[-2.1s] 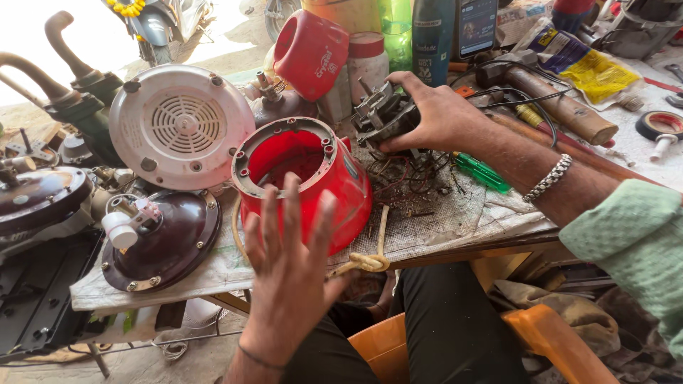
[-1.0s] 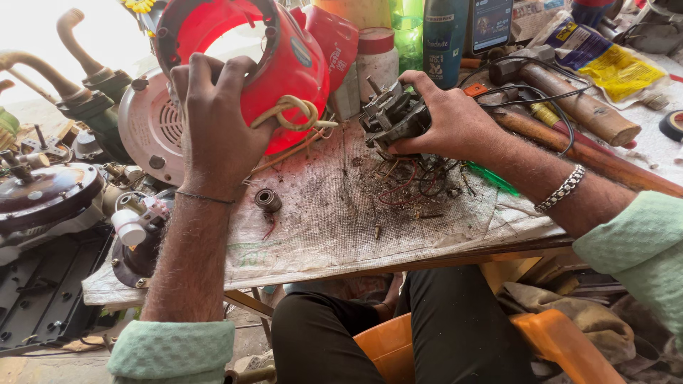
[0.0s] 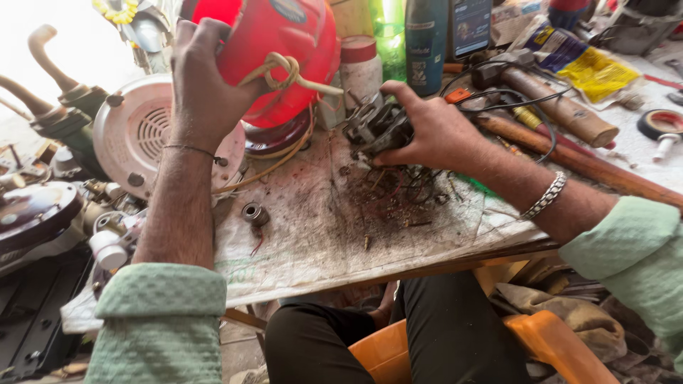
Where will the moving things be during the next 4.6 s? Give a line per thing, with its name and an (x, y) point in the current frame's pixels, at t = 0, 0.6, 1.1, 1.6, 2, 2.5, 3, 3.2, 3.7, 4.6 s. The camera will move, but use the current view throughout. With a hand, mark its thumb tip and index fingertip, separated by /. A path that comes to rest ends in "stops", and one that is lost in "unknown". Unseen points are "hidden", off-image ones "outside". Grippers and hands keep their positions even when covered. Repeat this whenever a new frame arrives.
red mixer grinder housing: (269, 51) (283, 57) (290, 51) (302, 66) (308, 111) stops
metal electric motor with wires: (379, 126) (370, 138) (365, 150) (365, 154) (369, 161) (388, 141) (393, 182) (389, 186) (375, 183) (370, 188)
knotted yellowish power cord: (280, 71) (295, 108) (292, 109) (297, 133) (308, 155) (313, 177) stops
left hand: (291, 64)/(241, 24) (294, 125)/(256, 28) (269, 88)/(268, 60) (284, 135)/(291, 58) (305, 173)/(305, 67) (305, 182)/(306, 174) (367, 239)/(353, 234) (332, 223)/(333, 223) (295, 196)/(290, 169) (391, 208)/(334, 161)
right hand: (379, 163)/(381, 87) (373, 172)/(372, 97) (370, 184)/(365, 114) (368, 186)/(362, 117) (373, 192)/(363, 133) (409, 152)/(403, 139) (417, 184)/(405, 185) (416, 190)/(404, 187) (432, 168)/(390, 150) (412, 181)/(408, 156)

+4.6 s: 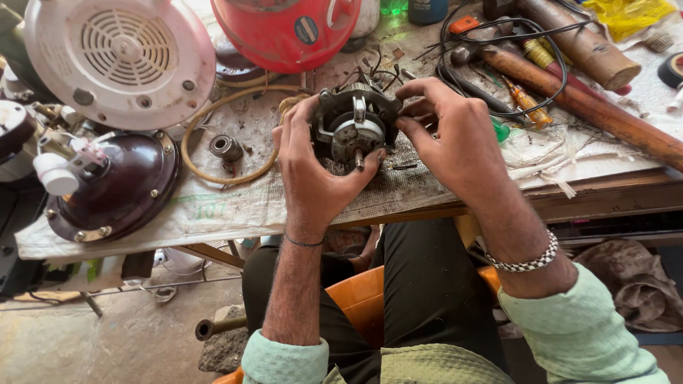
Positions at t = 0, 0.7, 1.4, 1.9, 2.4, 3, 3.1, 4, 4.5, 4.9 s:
metal electric motor with wires: (355, 128) (360, 131) (356, 128) (364, 132) (365, 132) (371, 137) (375, 136) (387, 140) stops
left hand: (376, 151)/(317, 94) (406, 172)/(333, 109) (402, 185)/(338, 118) (348, 176)/(300, 131) (318, 160)/(306, 103) (316, 141)/(308, 133) (314, 139)/(309, 122) (308, 148)/(329, 85) (304, 162)/(301, 147) (314, 139)/(298, 116)
right hand: (402, 122)/(400, 94) (410, 163)/(419, 131) (417, 134)/(429, 144) (423, 121)/(422, 112) (426, 103)/(434, 108) (406, 169)/(404, 107) (413, 168)/(412, 107) (418, 170)/(418, 107) (415, 170)/(414, 107) (412, 170)/(414, 107)

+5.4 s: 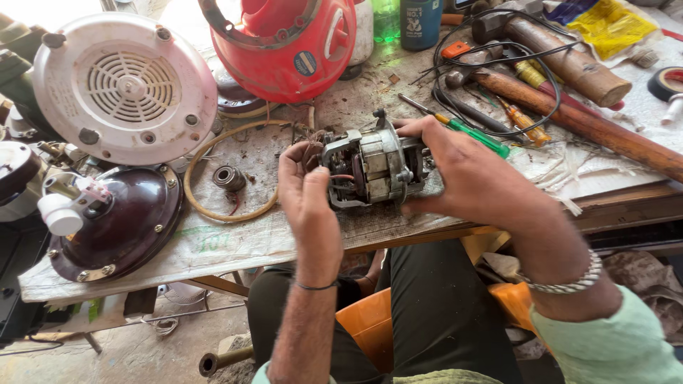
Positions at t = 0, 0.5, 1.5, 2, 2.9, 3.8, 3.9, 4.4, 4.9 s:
metal electric motor with wires: (374, 165) (374, 152) (380, 130) (387, 134) (386, 131) (376, 134) stops
left hand: (320, 168)/(316, 146) (346, 178)/(322, 164) (359, 178)/(350, 139) (372, 186)/(366, 148) (361, 181)/(356, 144) (358, 179)/(340, 139) (360, 177)/(341, 146) (358, 177)/(350, 172) (358, 181)/(351, 180)
right hand: (408, 213)/(406, 135) (419, 167)/(411, 140) (385, 165)/(385, 149) (393, 173)/(398, 160) (389, 165)/(388, 154) (382, 174)/(374, 143) (382, 174)/(375, 141) (383, 174)/(377, 141) (383, 176)/(380, 145)

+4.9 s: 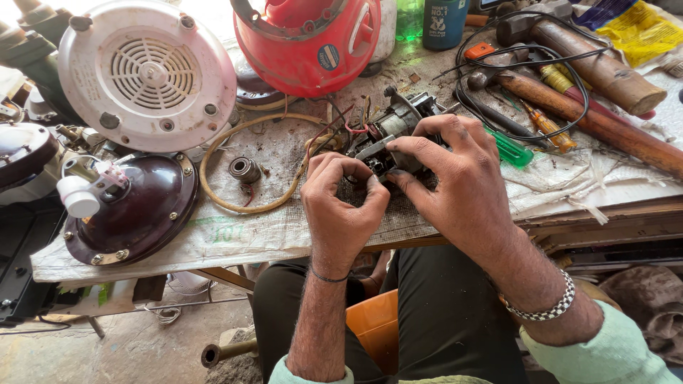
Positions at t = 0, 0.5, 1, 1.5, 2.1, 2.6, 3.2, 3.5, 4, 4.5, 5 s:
metal electric motor with wires: (397, 133) (397, 135) (398, 133) (400, 134) (404, 141) (405, 143) (399, 143) (401, 136) (415, 119) (427, 109) (444, 97)
left hand: (372, 180)/(366, 178) (387, 184)/(365, 155) (391, 180)/(368, 155) (390, 178)/(367, 156) (384, 187)/(376, 166) (384, 186)/(362, 151) (393, 189)/(359, 134) (390, 183)/(365, 122) (383, 174)/(349, 122) (381, 174)/(363, 153) (379, 183)/(373, 172)
right hand: (397, 176)/(397, 145) (400, 182)/(400, 156) (397, 180)/(399, 164) (393, 182)/(396, 164) (422, 155)/(432, 126) (431, 136)/(448, 105) (425, 146)/(442, 100) (426, 171)/(448, 76) (410, 159)/(453, 76) (420, 145)/(477, 77) (447, 124)/(495, 76)

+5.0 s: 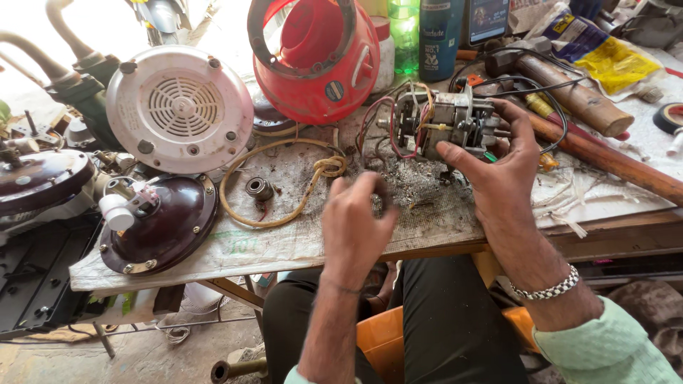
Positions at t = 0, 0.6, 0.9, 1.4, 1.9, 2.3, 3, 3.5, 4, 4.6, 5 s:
metal electric motor with wires: (440, 123) (424, 136) (415, 148) (401, 147) (402, 151) (406, 151) stops
left hand: (383, 201)/(377, 191) (306, 179)/(293, 161) (359, 150)/(368, 142) (363, 175)/(355, 139) (377, 191)/(365, 158) (387, 206)/(372, 171) (388, 190)/(370, 177) (384, 194)/(367, 180) (389, 192)/(366, 178) (394, 186)/(365, 177) (387, 183)/(365, 175)
right hand: (444, 146)/(486, 103) (432, 160)/(466, 111) (413, 176)/(452, 117) (408, 189)/(422, 113) (438, 160)/(433, 114) (410, 193)/(409, 177) (399, 197)/(405, 177) (394, 207)/(402, 184) (396, 200)/(404, 184) (398, 194)/(404, 179) (399, 191)/(402, 178)

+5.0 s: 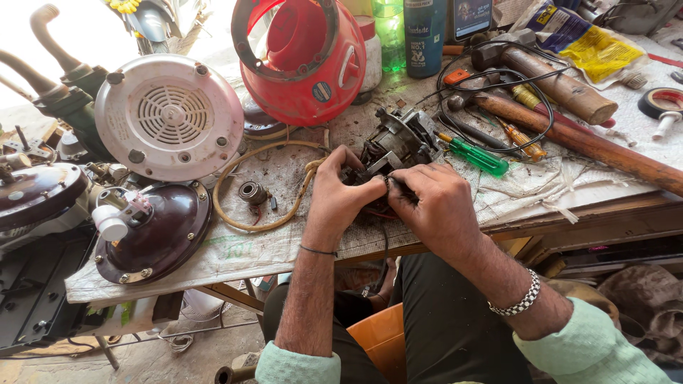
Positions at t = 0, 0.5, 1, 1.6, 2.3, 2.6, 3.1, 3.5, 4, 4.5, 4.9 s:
metal electric motor with wires: (399, 147) (399, 147) (397, 146) (397, 147) (396, 150) (395, 149) (394, 153) (394, 161) (402, 175) (400, 150) (401, 135)
small carbon brush with spring: hidden hidden (391, 177) (343, 188) (268, 194) (272, 199) (277, 206) stops
left hand: (381, 181)/(358, 174) (380, 183)/(362, 174) (378, 182)/(362, 172) (364, 160)/(358, 154) (277, 187)/(268, 180) (283, 197)/(263, 185) (379, 189)/(336, 153) (402, 209)/(357, 157) (397, 231)/(366, 175) (377, 203)/(360, 144) (366, 192)/(328, 132)
right hand: (392, 188)/(395, 175) (395, 192)/(394, 173) (408, 187)/(406, 171) (409, 178)/(405, 155) (397, 182)/(401, 174) (394, 183)/(398, 173) (430, 133)/(440, 106) (423, 163)/(432, 124) (414, 171)/(440, 116) (407, 182)/(424, 117) (404, 181)/(436, 115)

